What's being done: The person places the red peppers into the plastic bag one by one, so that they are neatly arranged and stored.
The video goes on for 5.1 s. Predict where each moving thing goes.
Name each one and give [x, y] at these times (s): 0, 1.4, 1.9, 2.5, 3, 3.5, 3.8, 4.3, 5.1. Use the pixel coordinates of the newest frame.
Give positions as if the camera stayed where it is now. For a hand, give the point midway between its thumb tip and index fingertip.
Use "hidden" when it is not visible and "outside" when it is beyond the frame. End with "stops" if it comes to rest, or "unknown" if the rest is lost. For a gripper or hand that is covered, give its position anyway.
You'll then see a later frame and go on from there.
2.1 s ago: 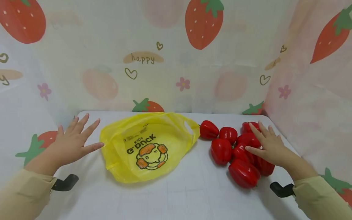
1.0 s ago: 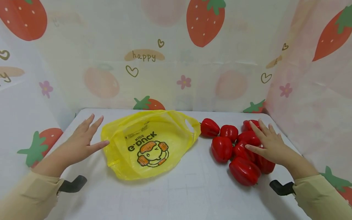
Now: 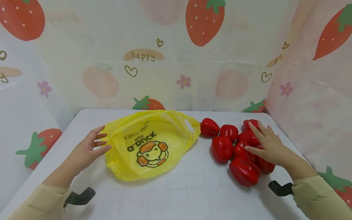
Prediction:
red bell pepper: [245, 171] [245, 171] [245, 171] [245, 171] [243, 172] [239, 172] [237, 171] [226, 170] [223, 170]
left hand: [113, 134] [117, 143] stops

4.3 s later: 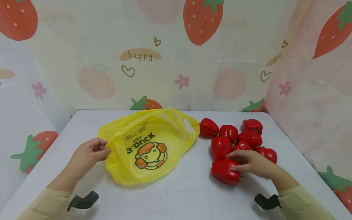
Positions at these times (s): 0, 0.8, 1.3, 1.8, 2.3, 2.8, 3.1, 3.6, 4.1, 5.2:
red bell pepper: [225, 172] [223, 172] [223, 172] [220, 170] [214, 170] [211, 170] [211, 169] [208, 162] [199, 155] [170, 141]
right hand: [224, 160] [224, 160] [225, 164] [220, 164] [215, 163] [212, 163] [212, 163] [210, 157] [201, 150] [175, 137]

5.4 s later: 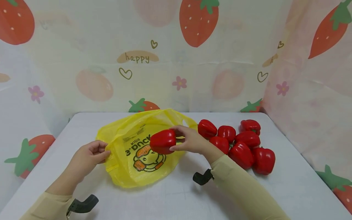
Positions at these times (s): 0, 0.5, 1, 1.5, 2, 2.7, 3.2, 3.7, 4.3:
red bell pepper: [163, 141] [153, 138] [145, 137] [139, 138] [135, 139] [130, 141] stops
right hand: [168, 137] [157, 134] [150, 133] [144, 134] [140, 134] [135, 137] [136, 136] [143, 134] [154, 134]

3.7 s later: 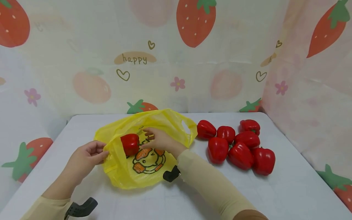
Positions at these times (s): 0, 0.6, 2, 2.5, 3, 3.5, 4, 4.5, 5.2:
red bell pepper: [218, 150] [218, 150] [218, 150] [218, 150] [218, 150] [218, 150] [216, 150] [211, 152] [204, 154]
right hand: [142, 136] [153, 135] [189, 131] [204, 132] [213, 132] [216, 138] [216, 143] [212, 144] [208, 147]

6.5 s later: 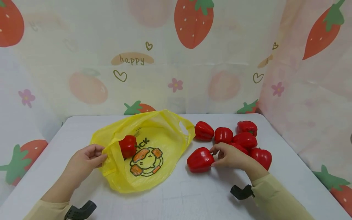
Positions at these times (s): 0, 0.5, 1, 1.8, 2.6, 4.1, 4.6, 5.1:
red bell pepper: [200, 159] [199, 160] [200, 161] [200, 161] [198, 162] [196, 155] [186, 150] [174, 146]
right hand: [206, 156] [205, 158] [204, 153] [200, 155] [200, 156] [198, 150] [188, 145] [177, 141]

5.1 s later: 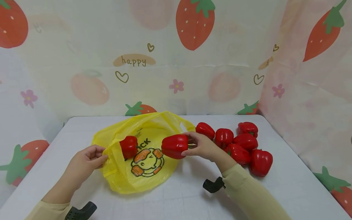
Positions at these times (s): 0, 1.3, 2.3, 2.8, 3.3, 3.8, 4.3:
red bell pepper: [175, 147] [152, 144] [138, 150] [132, 151] [130, 152] [129, 157] [129, 158]
right hand: [178, 142] [155, 140] [142, 145] [137, 147] [135, 147] [132, 151] [134, 151]

